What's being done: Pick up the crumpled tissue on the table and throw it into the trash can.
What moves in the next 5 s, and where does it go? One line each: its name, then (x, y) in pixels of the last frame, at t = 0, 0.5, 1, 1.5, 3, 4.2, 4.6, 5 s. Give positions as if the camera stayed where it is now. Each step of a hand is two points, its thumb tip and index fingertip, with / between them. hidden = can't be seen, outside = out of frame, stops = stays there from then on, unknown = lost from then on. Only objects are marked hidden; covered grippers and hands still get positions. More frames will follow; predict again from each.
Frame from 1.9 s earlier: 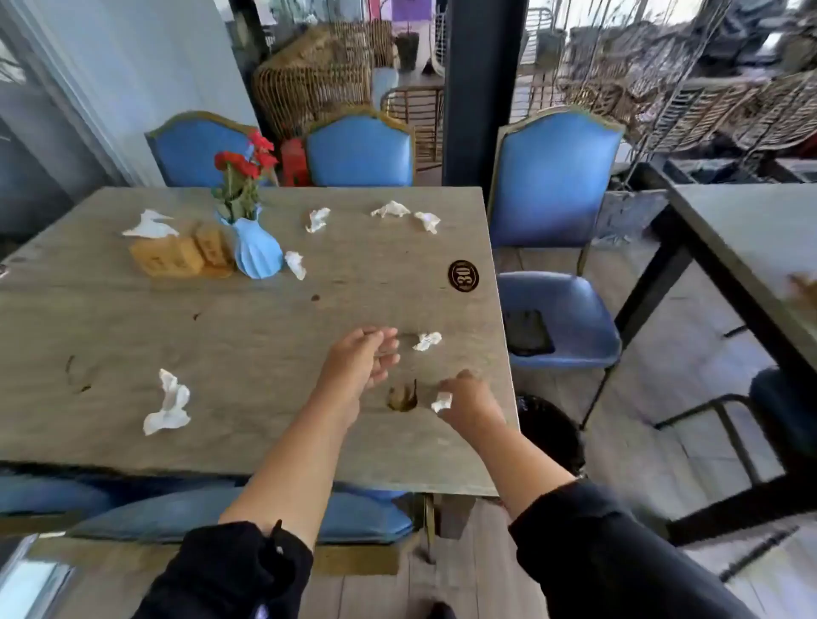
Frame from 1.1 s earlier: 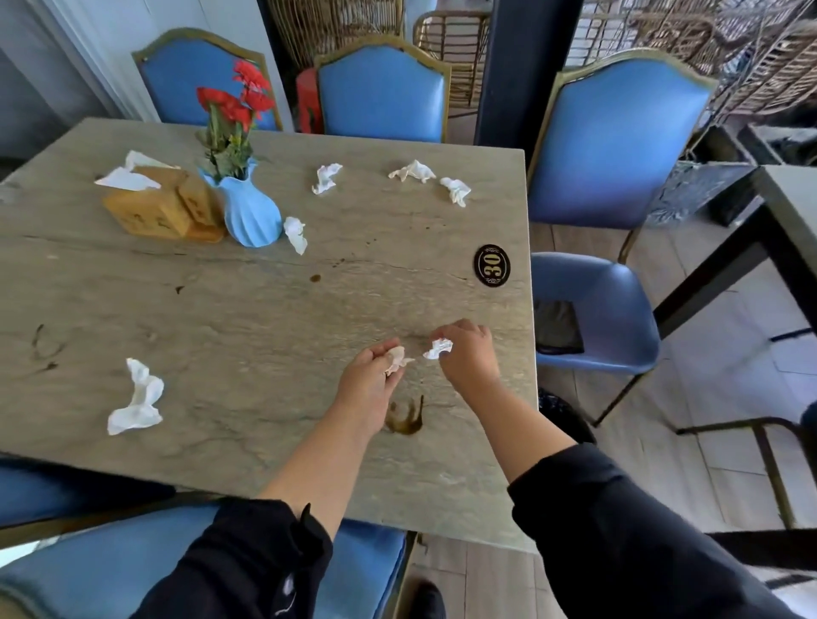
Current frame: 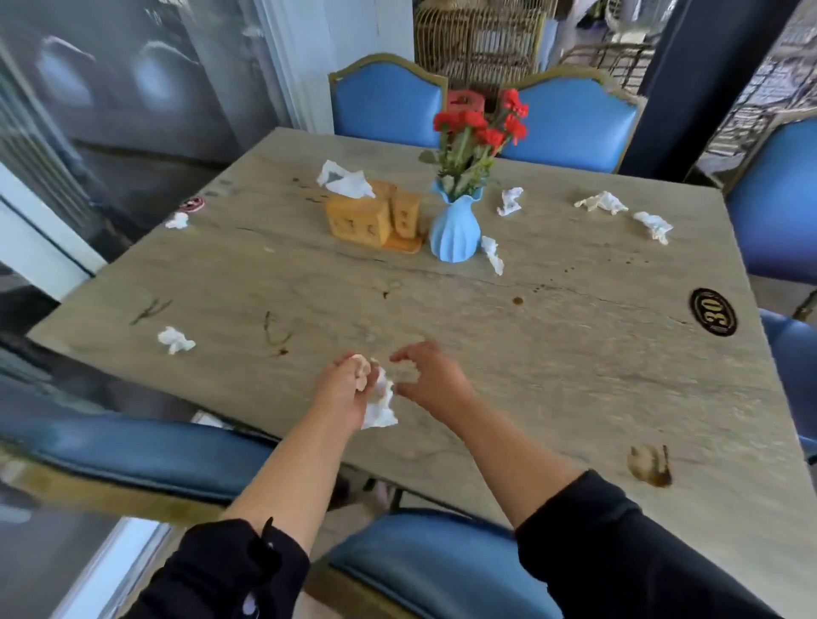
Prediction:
crumpled white tissue: (363, 371) (309, 377) (207, 343) (109, 310) (155, 239) (278, 183) (282, 186) (255, 194)
crumpled white tissue: (380, 405) (353, 367) (182, 309) hidden hidden hidden hidden hidden
crumpled white tissue: (331, 171) (331, 171) (331, 171) (331, 171) (331, 171) (335, 172) (309, 163) (244, 157)
left hand: (361, 372)/(361, 368) (304, 373)/(306, 363) (182, 318)/(205, 308) (96, 292)/(97, 291) (149, 220)/(144, 211) (272, 160)/(275, 161) (276, 163)/(278, 163) (245, 172)/(254, 171)
right hand: (394, 387)/(394, 357) (359, 370)/(363, 368) (190, 328)/(191, 304) (177, 346)/(162, 336) (177, 216)/(177, 212) (322, 175)/(332, 160) (310, 163)/(312, 161) (244, 168)/(243, 160)

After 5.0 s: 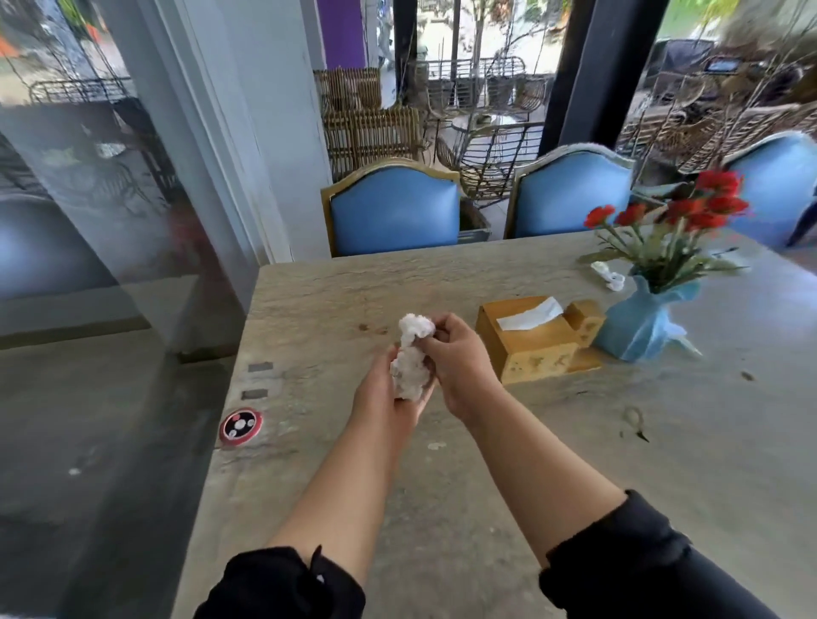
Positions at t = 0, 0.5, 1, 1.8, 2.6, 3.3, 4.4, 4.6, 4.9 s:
crumpled white tissue: (408, 373) outside outside outside outside outside hidden hidden hidden
left hand: (405, 348)/(418, 342) (726, 601)/(745, 590) outside outside outside outside outside outside outside
right hand: (413, 344)/(415, 332) outside outside outside outside outside outside outside outside

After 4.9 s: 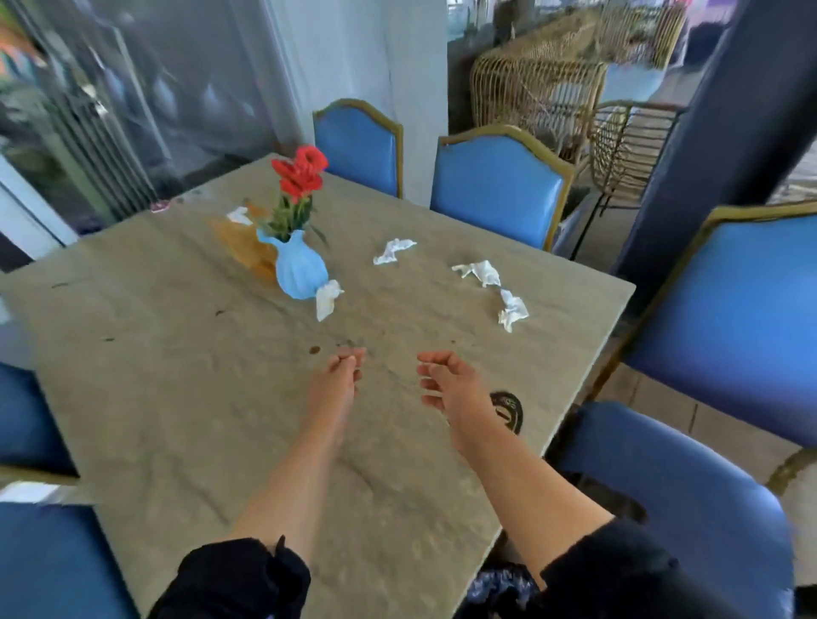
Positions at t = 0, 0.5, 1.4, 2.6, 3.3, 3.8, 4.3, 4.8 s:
crumpled white tissue: (327, 297) (332, 288) (417, 273) hidden hidden hidden (569, 380) (609, 585)
crumpled white tissue: (512, 309) (512, 309) (512, 309) (512, 309) (512, 309) (518, 313) (557, 348) hidden
left hand: (352, 362)/(368, 353) (321, 307)/(340, 284) (379, 260)/(397, 245) (452, 266)/(453, 269) (484, 274)/(484, 269) (517, 304)/(530, 287) (565, 349)/(553, 344) (582, 542)/(597, 544)
right hand: (432, 373)/(419, 360) (376, 293)/(364, 285) (418, 252)/(413, 259) (478, 266)/(471, 269) (532, 284)/(530, 271) (558, 284)/(552, 289) (569, 354)/(567, 344) (609, 548)/(605, 545)

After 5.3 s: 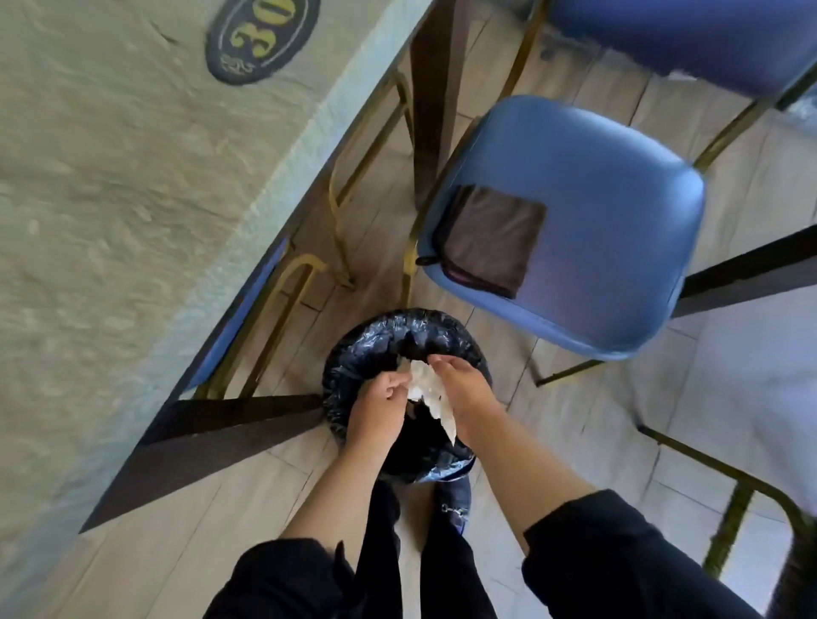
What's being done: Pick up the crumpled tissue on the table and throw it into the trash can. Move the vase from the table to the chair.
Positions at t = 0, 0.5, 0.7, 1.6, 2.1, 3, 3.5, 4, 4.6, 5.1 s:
blue vase with red flowers: outside outside outside outside outside outside (732, 56) (674, 148) (669, 143) (669, 143)
left hand: (403, 384)/(414, 379) (382, 351)/(401, 338) (285, 258)/(320, 241) outside outside outside (671, 62)/(691, 31) (640, 155)/(646, 141) (638, 116)/(660, 97) unknown
right hand: (433, 360)/(428, 359) (435, 323)/(416, 304) (386, 232)/(348, 210) outside outside outside (687, 109)/(768, 62) (646, 178)/(703, 145) (670, 157)/(697, 139) unknown

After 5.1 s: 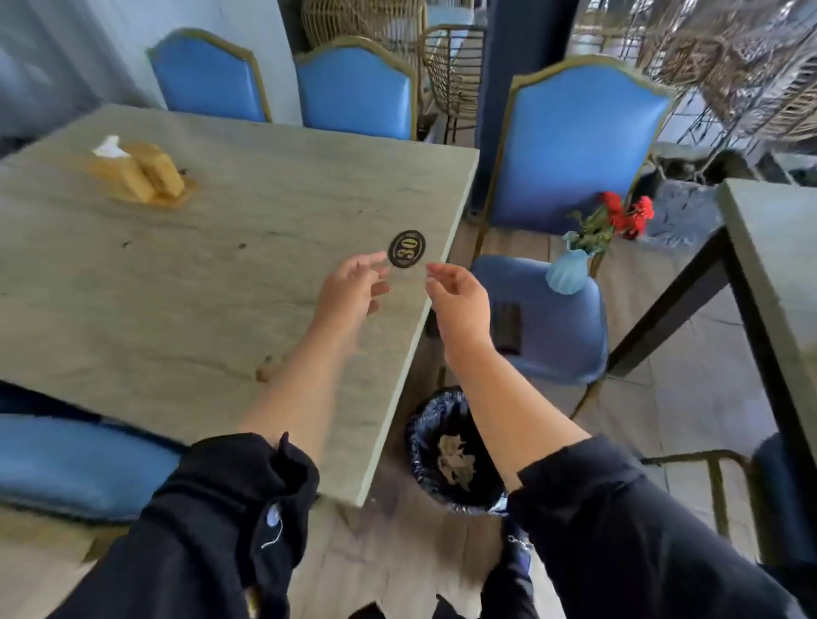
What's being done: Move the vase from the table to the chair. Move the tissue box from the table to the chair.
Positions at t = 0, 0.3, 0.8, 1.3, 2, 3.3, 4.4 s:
wooden tissue box: (138, 172) (138, 172) (138, 172) (138, 172) (136, 170) (286, 258) (578, 275)
left hand: (372, 277)/(390, 255) (149, 294)/(161, 263) outside outside (89, 158)/(99, 164) (210, 241)/(214, 228) (566, 271)/(545, 258)
right hand: (428, 280)/(425, 268) (265, 307)/(259, 292) (116, 241)/(121, 225) (57, 189)/(66, 177) (108, 173)/(143, 159) (239, 264)/(300, 243) (601, 276)/(617, 264)

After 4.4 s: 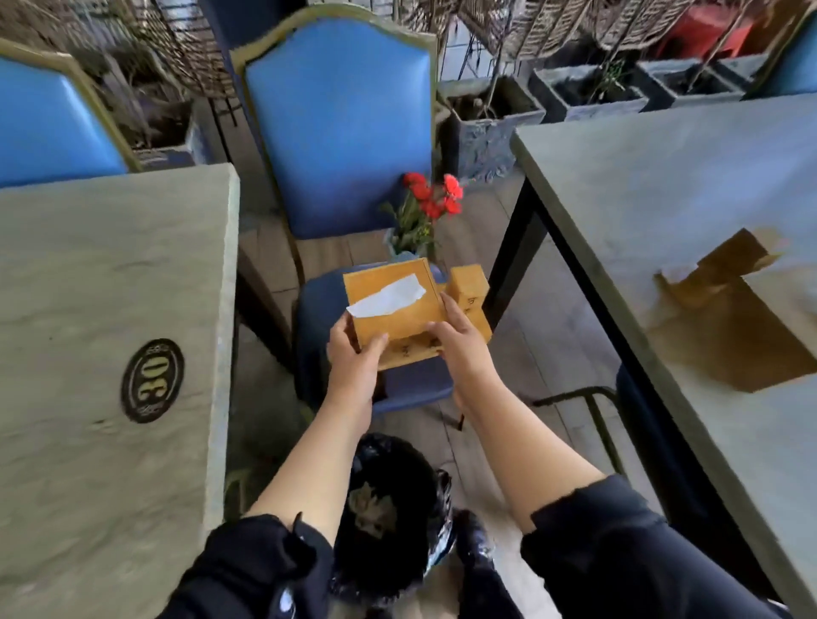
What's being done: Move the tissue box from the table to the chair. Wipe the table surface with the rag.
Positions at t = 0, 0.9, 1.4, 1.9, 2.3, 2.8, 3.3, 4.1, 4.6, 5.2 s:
wooden tissue box: (405, 313) (416, 330) stops
dark brown folded rag: (314, 366) (314, 366) (314, 366) (314, 366) (338, 358) (216, 419) outside outside outside outside
left hand: (386, 329)/(357, 310) (439, 348)/(399, 343) (354, 385)/(353, 377) (345, 403)/(343, 383) (350, 390)/(319, 354) (160, 439)/(134, 409) outside outside outside outside
right hand: (428, 322)/(442, 292) (445, 319)/(430, 302) (397, 355)/(379, 342) (363, 381)/(376, 380) (337, 365)/(326, 356) (234, 423)/(230, 417) outside outside outside outside

